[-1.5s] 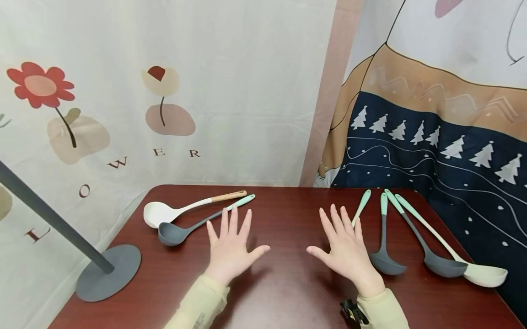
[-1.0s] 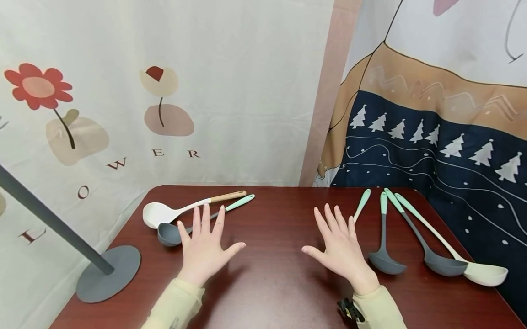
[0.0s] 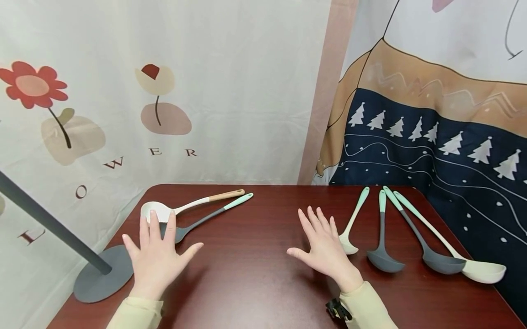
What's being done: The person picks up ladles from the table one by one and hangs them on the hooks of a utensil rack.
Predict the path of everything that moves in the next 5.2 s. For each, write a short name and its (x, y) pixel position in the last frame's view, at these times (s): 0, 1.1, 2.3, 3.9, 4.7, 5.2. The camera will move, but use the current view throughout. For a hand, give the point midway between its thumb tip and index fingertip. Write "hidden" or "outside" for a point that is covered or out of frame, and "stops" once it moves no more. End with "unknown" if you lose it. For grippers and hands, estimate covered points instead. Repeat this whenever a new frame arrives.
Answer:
left hand: (179, 229) (106, 221) (23, 206) outside (20, 199) (19, 181)
right hand: (286, 231) (261, 235) (244, 240) (215, 249) (206, 253) (200, 249)

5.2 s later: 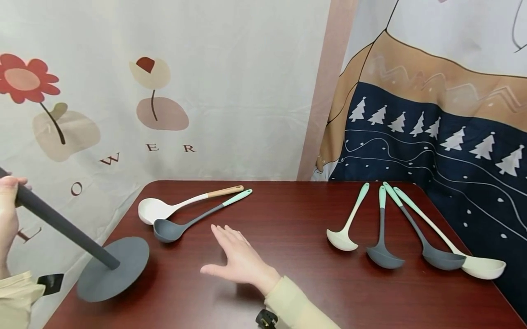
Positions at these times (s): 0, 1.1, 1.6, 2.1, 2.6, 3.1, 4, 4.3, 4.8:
grey utensil rack: (41, 209) (126, 175) (159, 169) (190, 167) (220, 166) (251, 166) (281, 163) (287, 162) (289, 162)
left hand: (11, 179) (109, 152) (147, 149) (181, 149) (212, 147) (246, 145) (279, 141) (285, 141) (288, 142)
right hand: (198, 247) (192, 232) (195, 230) (206, 230) (226, 221) (247, 215) (270, 206) (275, 205) (276, 204)

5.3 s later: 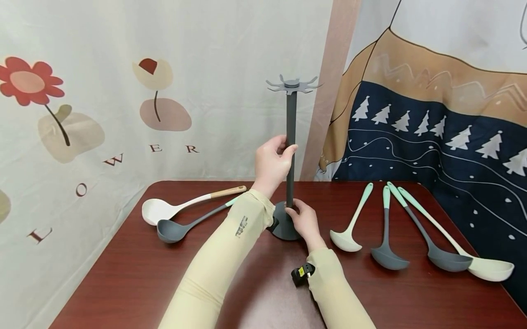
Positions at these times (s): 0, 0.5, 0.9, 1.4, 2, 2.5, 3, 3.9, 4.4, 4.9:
right hand: (279, 205) (280, 205) (281, 198) (293, 179) (310, 165) (327, 160) (337, 167) (351, 178) (354, 184) (354, 195)

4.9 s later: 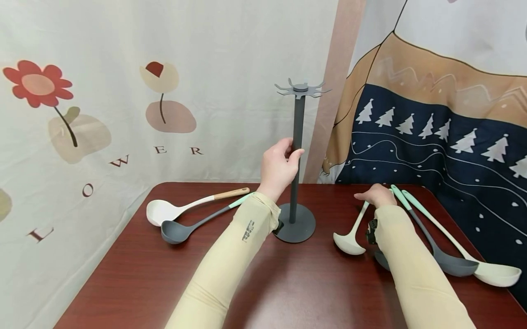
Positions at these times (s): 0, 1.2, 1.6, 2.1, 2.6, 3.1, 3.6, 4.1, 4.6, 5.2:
small cream ladle with mint handle: (359, 218) (359, 218) (360, 218) (361, 215) (362, 205) (359, 193) (359, 184) (360, 177) (358, 164) (353, 154)
right hand: (358, 198) (353, 212) (353, 213) (353, 208) (354, 199) (353, 184) (354, 173) (353, 167) (347, 159) (340, 147)

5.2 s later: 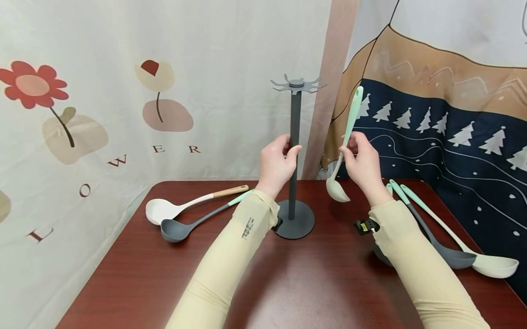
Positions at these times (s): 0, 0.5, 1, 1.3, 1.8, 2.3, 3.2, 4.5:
small cream ladle with mint handle: (344, 146) (334, 141) (327, 136) (325, 134) (322, 133) (318, 135) (313, 138) (311, 139)
right hand: (337, 143) (327, 136) (319, 131) (316, 129) (314, 128) (310, 129) (305, 135) (311, 160)

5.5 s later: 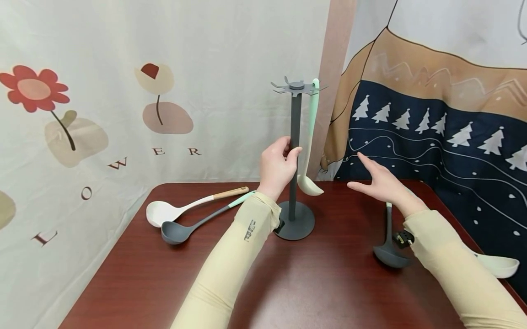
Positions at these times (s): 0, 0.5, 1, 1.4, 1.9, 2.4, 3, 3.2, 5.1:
right hand: (347, 169) (362, 174) (369, 178) (372, 182) (376, 189) (379, 197) (380, 216) (381, 217) unknown

